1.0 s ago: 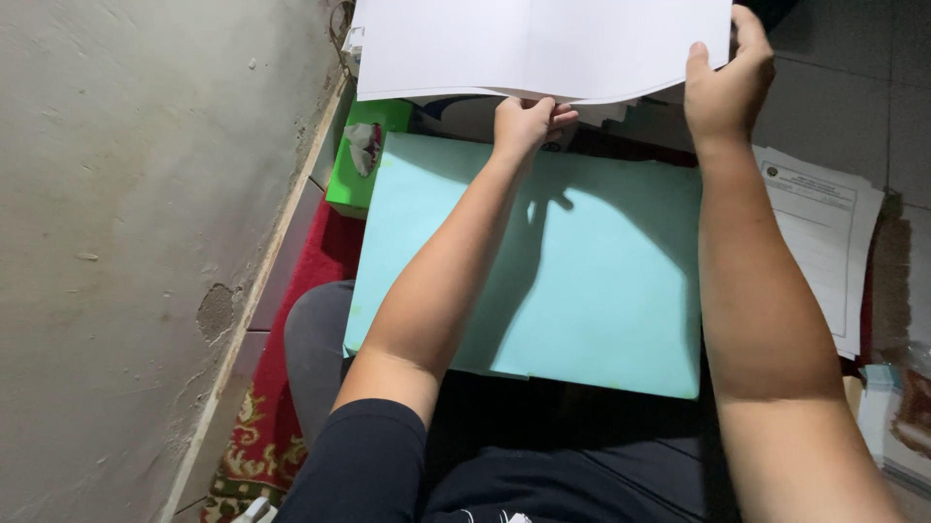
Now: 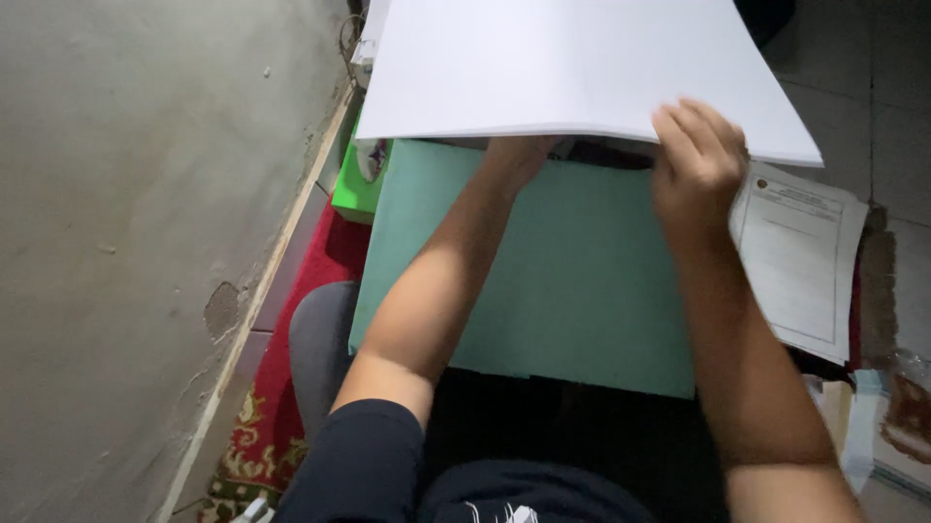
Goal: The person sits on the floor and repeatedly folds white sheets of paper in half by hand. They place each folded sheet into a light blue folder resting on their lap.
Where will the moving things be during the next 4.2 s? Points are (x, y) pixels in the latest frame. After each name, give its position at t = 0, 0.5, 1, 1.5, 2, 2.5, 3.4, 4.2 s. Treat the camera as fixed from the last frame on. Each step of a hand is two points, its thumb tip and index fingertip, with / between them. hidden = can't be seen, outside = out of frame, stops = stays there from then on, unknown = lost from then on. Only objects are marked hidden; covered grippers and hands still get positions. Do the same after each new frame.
white paper sheets: (570, 61) (568, 287) (572, 294) (494, 303) (488, 293) (484, 303) (483, 306) (477, 301)
left hand: (511, 110)/(525, 128) (406, 286)/(414, 271) (420, 316)/(412, 273) (412, 325)/(435, 298) (542, 235)/(539, 200) (511, 219)/(509, 190) (494, 223)/(487, 186) (494, 219)/(482, 182)
right hand: (663, 129)/(651, 120) (668, 403)/(683, 376) (701, 358)/(723, 358) (543, 337)/(553, 294) (538, 322)/(549, 277) (522, 261)/(529, 218) (516, 255)/(517, 214) (492, 227)/(490, 187)

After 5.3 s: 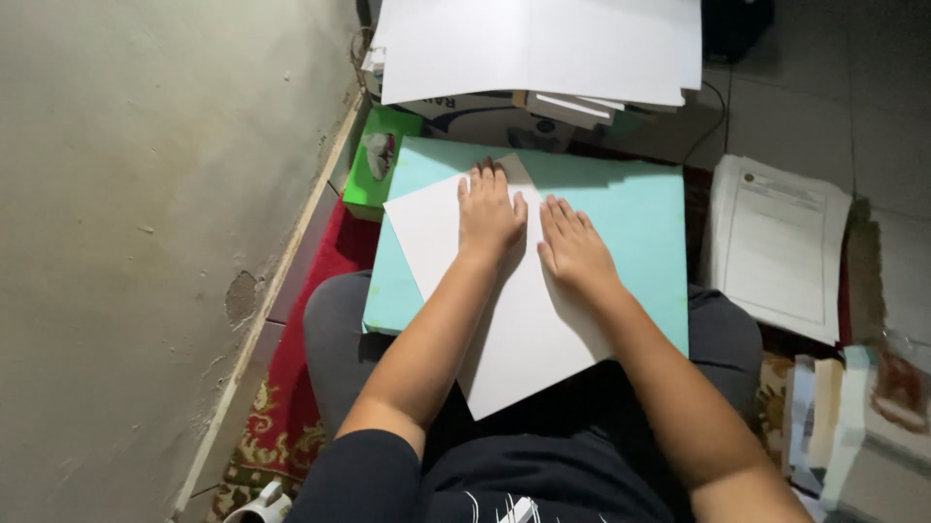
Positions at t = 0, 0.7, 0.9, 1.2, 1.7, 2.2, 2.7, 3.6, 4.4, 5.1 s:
left hand: (519, 200)/(504, 170) (525, 218)/(515, 184) (514, 217)/(510, 181) (509, 220)/(500, 186) (506, 215)/(498, 178) (503, 215)/(494, 179) (529, 191)/(507, 167) (521, 204)/(515, 172) (512, 206)/(508, 172) (543, 195)/(529, 160)
right hand: (538, 246)/(542, 208) (571, 317)/(581, 274) (544, 262)/(553, 223) (509, 196)/(514, 159) (560, 301)/(569, 260) (504, 190)/(509, 154) (565, 278)/(567, 237) (530, 218)/(533, 184) (555, 296)/(558, 255) (587, 337)/(597, 294)

